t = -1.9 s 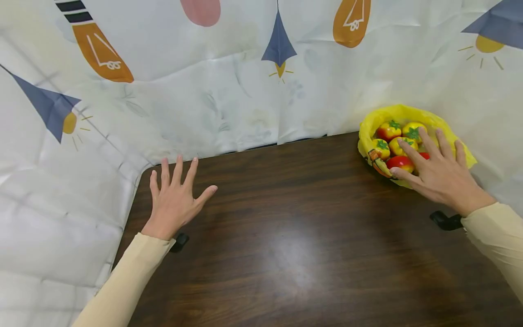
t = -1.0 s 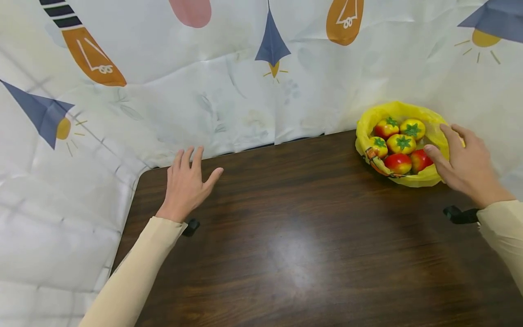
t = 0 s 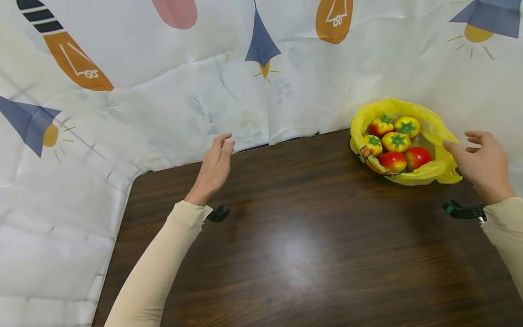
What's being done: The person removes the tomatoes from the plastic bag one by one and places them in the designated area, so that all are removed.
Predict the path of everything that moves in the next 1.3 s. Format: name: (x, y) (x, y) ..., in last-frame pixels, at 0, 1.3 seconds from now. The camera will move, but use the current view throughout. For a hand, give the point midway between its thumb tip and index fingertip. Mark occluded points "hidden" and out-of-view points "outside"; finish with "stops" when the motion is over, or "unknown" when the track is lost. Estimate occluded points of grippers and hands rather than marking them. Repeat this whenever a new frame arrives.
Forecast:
left hand: (222, 135) (280, 123)
right hand: (459, 136) (432, 156)

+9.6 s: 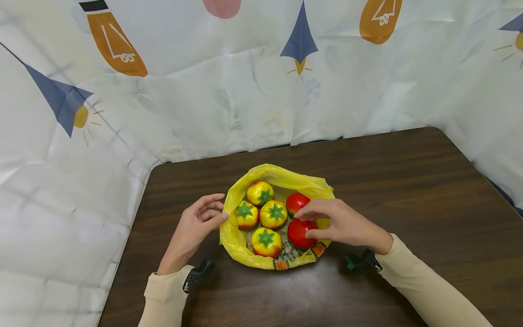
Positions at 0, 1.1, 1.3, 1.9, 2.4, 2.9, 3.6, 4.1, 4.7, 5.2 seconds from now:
red tomato: (302, 233) (298, 237) (298, 238) (297, 237) (297, 232) (298, 226) (310, 207) (326, 191) (340, 175) (347, 169)
right hand: (294, 230) (293, 240) (292, 242) (293, 240) (294, 234) (296, 228) (311, 209) (329, 193) (344, 177) (350, 170)

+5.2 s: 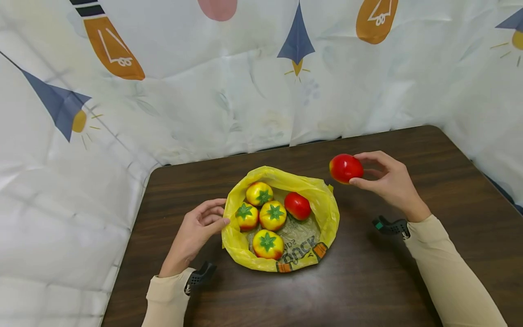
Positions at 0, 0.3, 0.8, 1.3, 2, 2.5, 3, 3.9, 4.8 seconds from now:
right hand: (349, 170) (349, 171) (348, 174) (349, 176) (346, 179) (348, 178) (350, 173) (323, 180) (281, 200)

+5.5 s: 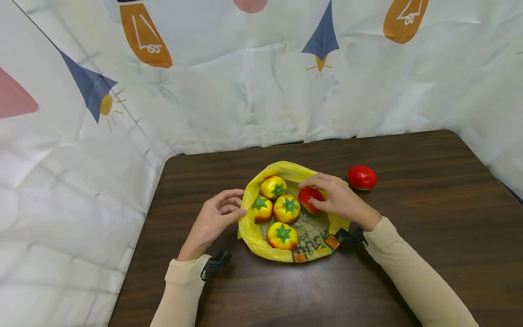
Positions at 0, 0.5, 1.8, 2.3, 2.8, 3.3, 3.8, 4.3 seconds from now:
right hand: (297, 197) (303, 195) (307, 202) stops

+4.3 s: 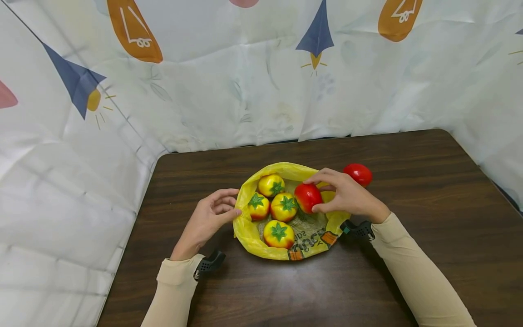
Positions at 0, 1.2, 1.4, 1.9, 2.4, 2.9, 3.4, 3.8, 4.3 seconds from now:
red tomato: (308, 197) (336, 174) (343, 172) (357, 171) (369, 172) (379, 173) (386, 175) (389, 176) (390, 180)
right hand: (302, 199) (333, 175) (340, 174) (356, 172) (369, 173) (377, 175) (385, 175) (387, 177) (386, 180)

